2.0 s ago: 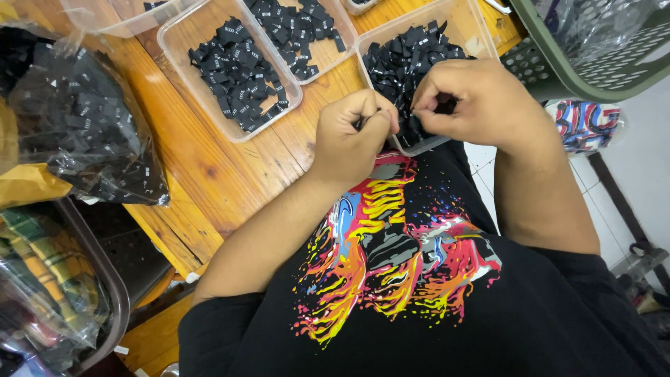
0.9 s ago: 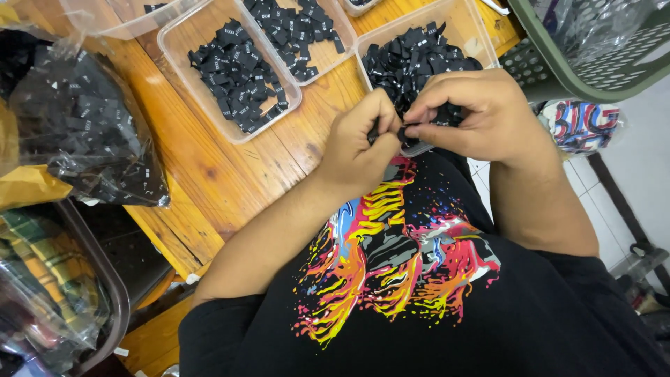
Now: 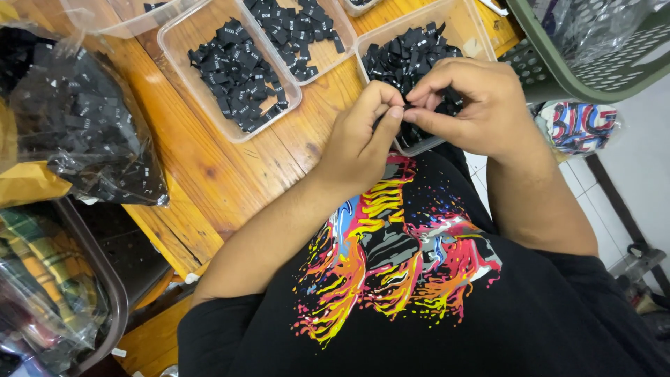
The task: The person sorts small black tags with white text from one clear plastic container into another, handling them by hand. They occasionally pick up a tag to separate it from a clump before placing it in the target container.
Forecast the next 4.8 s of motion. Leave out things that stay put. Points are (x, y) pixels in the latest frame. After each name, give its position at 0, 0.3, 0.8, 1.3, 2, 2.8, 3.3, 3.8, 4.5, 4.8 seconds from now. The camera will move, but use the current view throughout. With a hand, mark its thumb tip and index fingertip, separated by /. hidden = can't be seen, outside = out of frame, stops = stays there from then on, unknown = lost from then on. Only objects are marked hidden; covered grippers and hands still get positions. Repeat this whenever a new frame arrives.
small stack of black tags: (377, 121) (374, 120) (350, 124) (357, 121) (346, 114) (378, 121) (380, 122) (384, 123) stops
black tag with white text: hidden hidden hidden (396, 122) (405, 107) (409, 111) stops
left hand: (396, 106)/(399, 117) (393, 105)/(399, 111) (351, 121)/(351, 126) (355, 101)/(352, 122) (363, 90)/(362, 120) (401, 107)/(404, 118) (402, 108)/(405, 119) (408, 113)/(414, 113) (406, 115)/(409, 124) (406, 115)/(406, 126)
right hand: (400, 111)/(412, 98) (391, 127)/(396, 113) (424, 92)/(417, 91) (399, 135)/(394, 112) (412, 107)/(405, 102) (409, 115)/(417, 107) (405, 110)/(417, 108) (407, 108)/(418, 104) (404, 116)/(417, 106) (411, 115)/(409, 103)

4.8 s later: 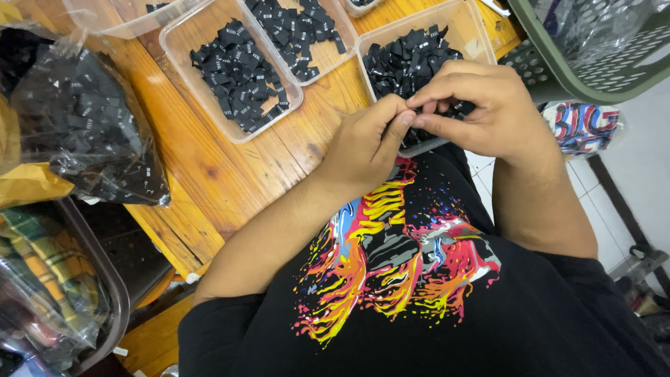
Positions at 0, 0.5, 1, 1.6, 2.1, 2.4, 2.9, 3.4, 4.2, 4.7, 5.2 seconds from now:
small stack of black tags: (385, 128) (398, 109) (380, 98) (377, 93) (386, 100) (386, 100) (369, 107) stops
left hand: (408, 115)/(408, 126) (391, 106)/(403, 115) (375, 98)/(392, 106) (369, 96)/(392, 91) (378, 99)/(403, 91) (377, 98)/(401, 90) (376, 105)/(389, 113) (373, 112)/(382, 119) (376, 111)/(387, 123) stops
right hand: (413, 115)/(411, 103) (440, 90)/(449, 84) (443, 100)/(449, 97) (451, 99)/(440, 84) (440, 103)/(426, 89) (419, 121)/(403, 109) (443, 88)/(437, 76) (434, 92)/(424, 73) (411, 115)/(407, 78) (406, 118)/(387, 85) (423, 95)/(413, 76)

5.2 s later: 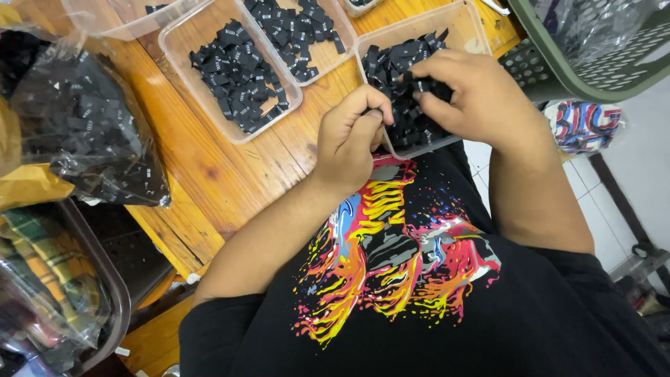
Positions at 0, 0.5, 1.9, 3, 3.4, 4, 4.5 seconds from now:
small stack of black tags: (367, 112) (368, 113) (365, 128) (366, 130) hidden hidden hidden
left hand: (374, 115)/(386, 124) (377, 115)/(389, 125) (369, 112)/(374, 124) (367, 113)/(370, 127) (367, 112)/(372, 128) stops
right hand: (422, 95)/(411, 76) (401, 119)/(409, 58) (454, 69)/(452, 59) (459, 76)/(446, 63) (433, 125)/(430, 93) (432, 108)/(426, 85) (430, 104)/(418, 92)

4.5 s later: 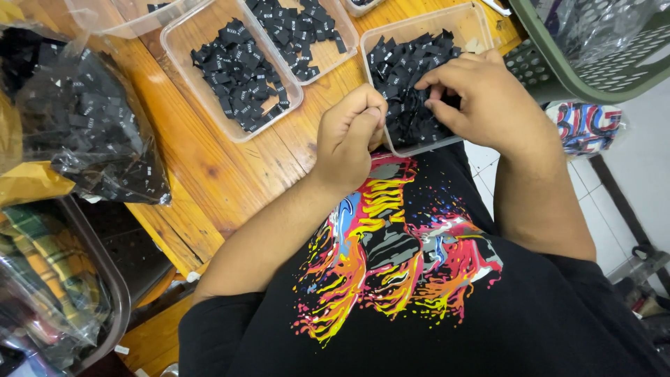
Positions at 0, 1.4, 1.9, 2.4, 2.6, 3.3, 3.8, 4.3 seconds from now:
right hand: (431, 104)/(419, 92) (416, 111)/(410, 97) (416, 112)/(408, 99) (417, 112)/(406, 99) (417, 111)/(405, 98) (416, 103)/(417, 96) (420, 94)/(423, 90) (419, 93)/(417, 90)

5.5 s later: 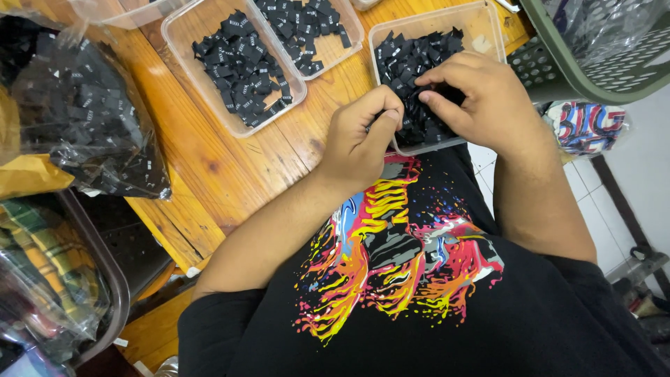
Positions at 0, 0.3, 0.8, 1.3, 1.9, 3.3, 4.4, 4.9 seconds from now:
black tag with white text: hidden hidden hidden (436, 76) (453, 74) hidden hidden hidden
left hand: (391, 108)/(394, 130) (392, 111)/(394, 130) (394, 109)/(391, 133) (382, 106)/(375, 126) (378, 108)/(373, 128) (381, 108)/(376, 127) (397, 96)/(393, 128) (406, 102)/(419, 90)
right hand: (422, 93)/(419, 84) (419, 98)/(417, 86) (416, 93)/(415, 90) (441, 75)/(433, 69) (456, 75)/(442, 55) (431, 101)/(425, 84) (428, 95)/(433, 92) (422, 96)/(430, 94)

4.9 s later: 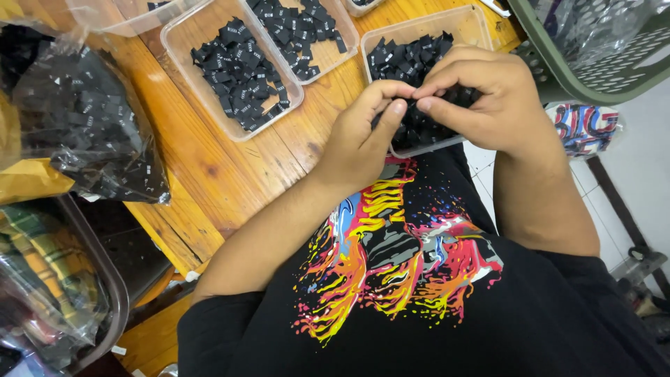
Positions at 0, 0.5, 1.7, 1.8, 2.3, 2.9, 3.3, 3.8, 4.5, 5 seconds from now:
small stack of black tags: (377, 118) (378, 115) (365, 124) (364, 124) (365, 124) (364, 125) (365, 125) (366, 126) (366, 125) (360, 122)
black tag with white text: (410, 102) (398, 108) hidden hidden hidden hidden hidden hidden hidden hidden
left hand: (400, 104)/(412, 92) (392, 111)/(391, 131) (392, 101)/(377, 138) (393, 102)/(379, 138) (392, 101)/(377, 138) (392, 102)/(376, 136) (393, 104)/(377, 136) (394, 103)/(377, 135) (395, 105)/(380, 135) (387, 103)/(371, 135)
right hand: (415, 98)/(423, 96) (432, 101)/(429, 81) (447, 95)/(428, 94) (443, 107)/(427, 94) (434, 94)/(422, 90) (423, 97)/(412, 97) (425, 107)/(414, 94) (423, 105)/(414, 92) (427, 92)/(422, 89) (459, 65)/(457, 61)

